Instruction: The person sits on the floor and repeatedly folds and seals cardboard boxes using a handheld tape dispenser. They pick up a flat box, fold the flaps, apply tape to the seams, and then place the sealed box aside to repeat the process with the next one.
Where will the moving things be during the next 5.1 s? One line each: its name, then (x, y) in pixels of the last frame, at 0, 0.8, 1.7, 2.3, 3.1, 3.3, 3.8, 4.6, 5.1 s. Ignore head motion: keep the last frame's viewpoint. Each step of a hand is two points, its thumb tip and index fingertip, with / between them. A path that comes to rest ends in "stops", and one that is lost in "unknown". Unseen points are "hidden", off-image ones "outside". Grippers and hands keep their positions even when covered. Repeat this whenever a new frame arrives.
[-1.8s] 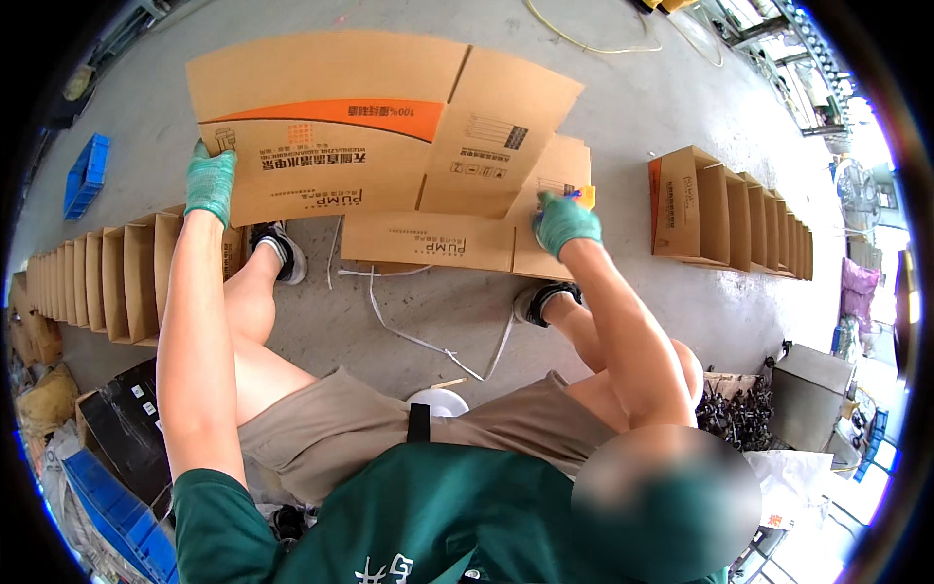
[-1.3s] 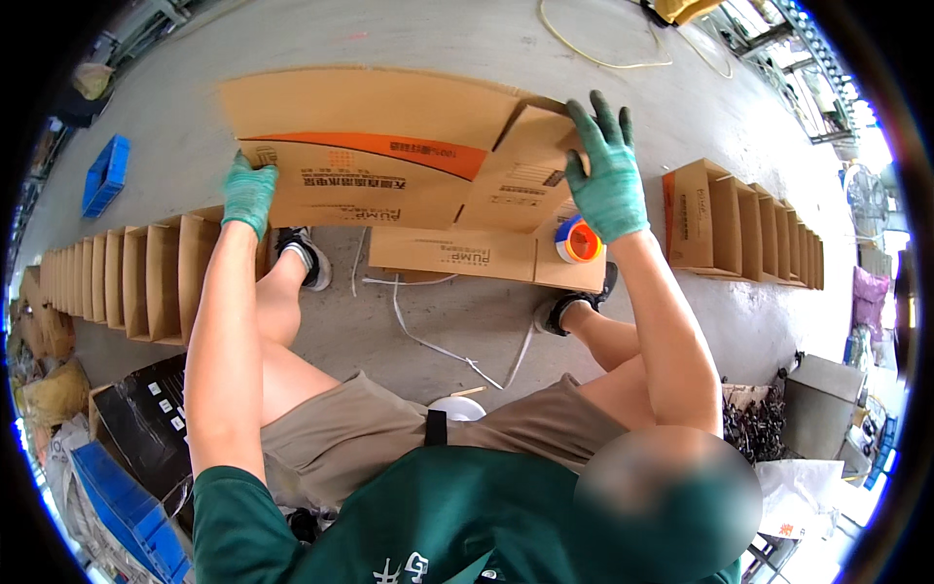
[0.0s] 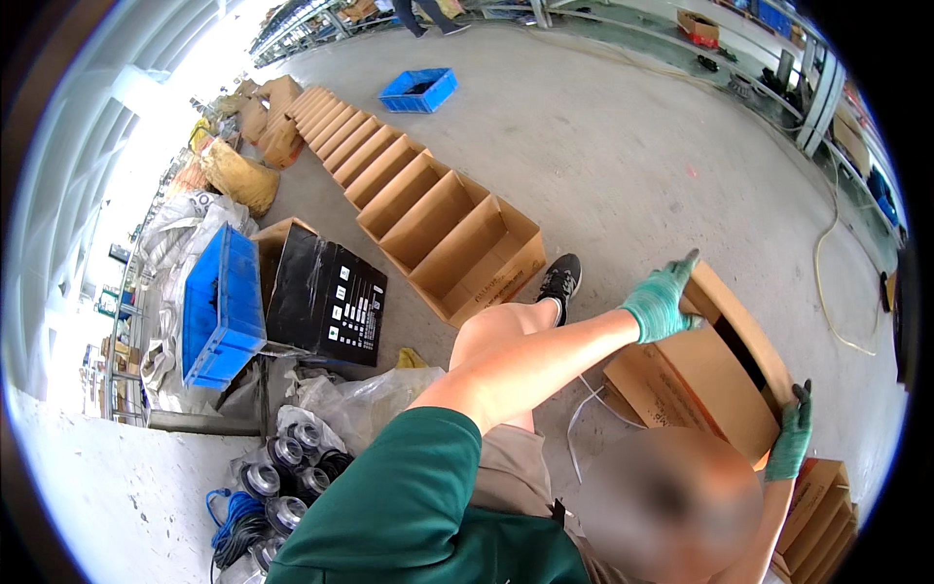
brown printed cardboard box: (708, 365) (719, 365) (721, 370) (720, 361) (720, 361) (720, 361) (712, 366) (740, 373) (735, 373)
blue and orange tape dispenser: (745, 463) (745, 463) (785, 385) (763, 389) (752, 364) (741, 355) (738, 354) (797, 454) (774, 447)
left hand: (699, 319)/(691, 253) (674, 300)/(677, 261) (676, 298)/(689, 269) (720, 333)/(712, 354) (670, 273)/(662, 283) (640, 266)/(643, 278) (682, 285)/(689, 269) (688, 305)/(695, 279) (690, 313)/(696, 279)
right hand: (790, 407)/(796, 386) (799, 418)/(803, 403) (817, 383)/(814, 369) (786, 400)/(781, 408) (760, 379)/(765, 382) (748, 364)/(755, 370) (746, 361)/(753, 369) (798, 463)/(804, 464) (770, 450)/(774, 438)

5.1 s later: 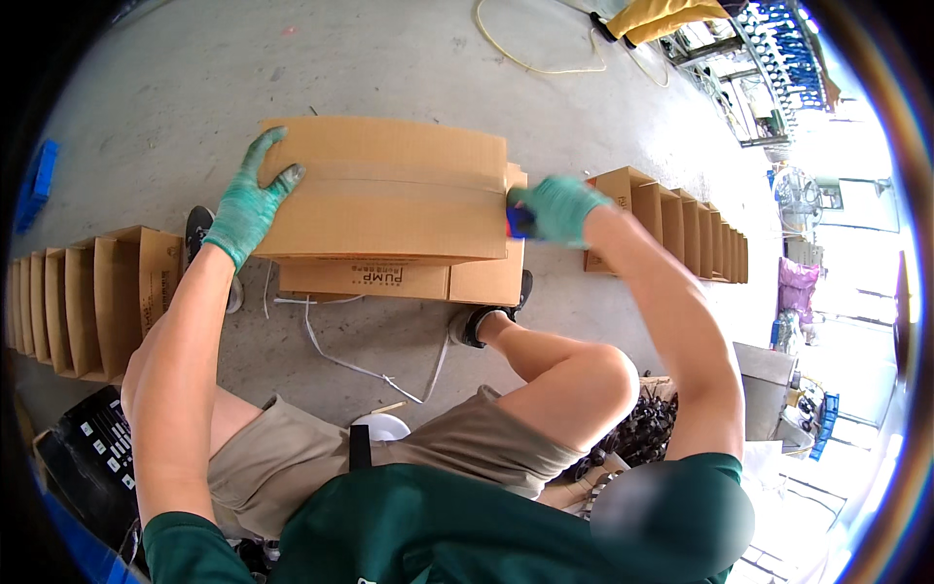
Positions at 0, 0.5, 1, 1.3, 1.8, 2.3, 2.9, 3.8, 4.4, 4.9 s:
brown printed cardboard box: (387, 190) (382, 194) (374, 190) (366, 180) (406, 193) (382, 189) (466, 141) (594, 216) stops
brown printed cardboard box: (406, 277) (406, 277) (406, 277) (406, 277) (406, 277) (406, 277) (406, 277) (397, 223) (400, 216) (330, 166)
blue and orange tape dispenser: (520, 216) (498, 259) (498, 259) (498, 259) (498, 259) (498, 259) (498, 259) (498, 259) (497, 223) (493, 243)
left hand: (300, 171)/(289, 132) (309, 164)/(295, 129) (313, 160)/(293, 123) (280, 165)/(269, 127) (281, 154)/(262, 127) (273, 150)/(275, 156) (197, 172)/(237, 93) (283, 191)/(274, 170) (304, 206)/(299, 192) (188, 177)/(185, 157)
right hand: (521, 218)/(516, 203) (522, 238)/(522, 231) (379, 309)/(373, 290) (345, 290)/(341, 262) (288, 227)/(296, 163) (493, 191)/(492, 182) (609, 210)/(554, 192) (513, 251)/(518, 225) (483, 253)/(477, 241) (471, 257)/(474, 238)

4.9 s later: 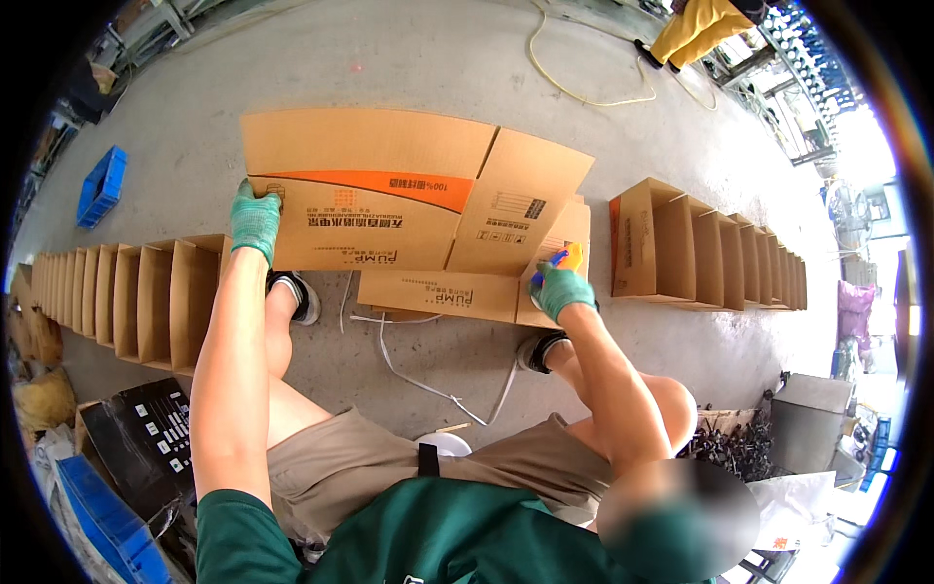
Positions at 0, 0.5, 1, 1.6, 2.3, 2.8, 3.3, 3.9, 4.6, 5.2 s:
brown printed cardboard box: (409, 193) (413, 197) (439, 197) (449, 209) (445, 223) (448, 225) (446, 222) (432, 228) (410, 228) (410, 228)
blue and orange tape dispenser: (559, 266) (553, 293) (553, 293) (553, 293) (553, 293) (553, 293) (572, 223) (446, 206) (464, 206) (426, 203)
left hand: (274, 194)/(271, 176) (275, 198)/(271, 173) (338, 223)/(317, 171) (362, 201)/(332, 175) (346, 190)/(342, 164) (347, 197)/(340, 166) (349, 193)/(345, 164) (347, 192)/(339, 162) (444, 201)/(462, 215) (301, 201)/(315, 200)
right hand: (540, 281)/(542, 263) (564, 221)/(565, 171) (531, 222)/(514, 187) (584, 167)/(578, 163) (544, 218)/(532, 190) (560, 209)/(561, 194) (575, 223)/(562, 225) (504, 193)/(505, 189) (528, 205)/(533, 211) (489, 202)/(511, 202)

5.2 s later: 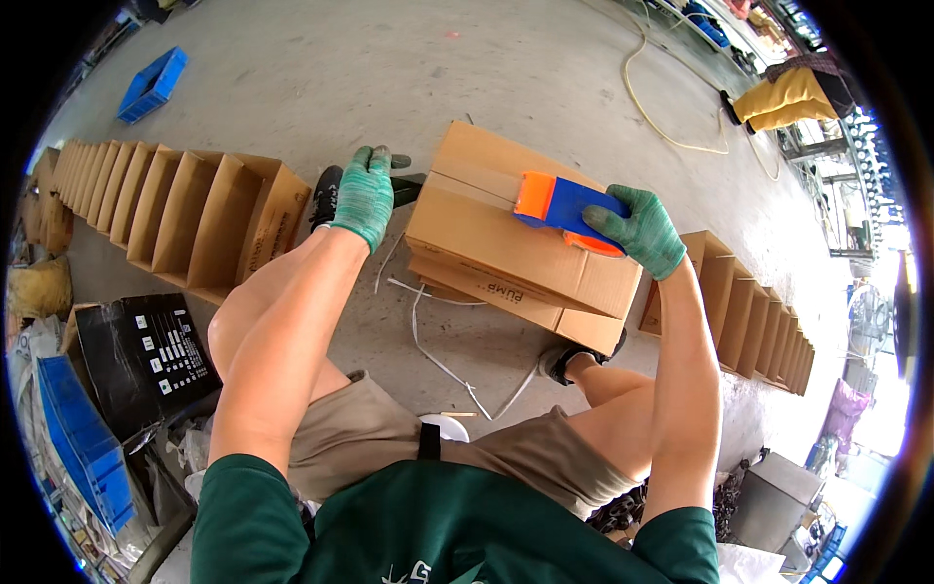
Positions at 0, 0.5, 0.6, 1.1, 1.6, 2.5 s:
brown printed cardboard box: (514, 226) (514, 226) (522, 226) (527, 237) (520, 234) (600, 288)
blue and orange tape dispenser: (569, 212) (576, 216) (576, 215) (552, 219) (586, 257) (794, 443)
left hand: (386, 151)/(398, 155) (432, 151)/(436, 133) (455, 158)/(468, 142) (495, 181)/(483, 146) (504, 191)/(485, 141) (639, 277)/(633, 238)
right hand: (585, 217)/(600, 222) (583, 215)/(595, 219) (581, 214)/(592, 218) (568, 206)/(560, 182) (601, 223)/(615, 216) (746, 291)/(702, 237)

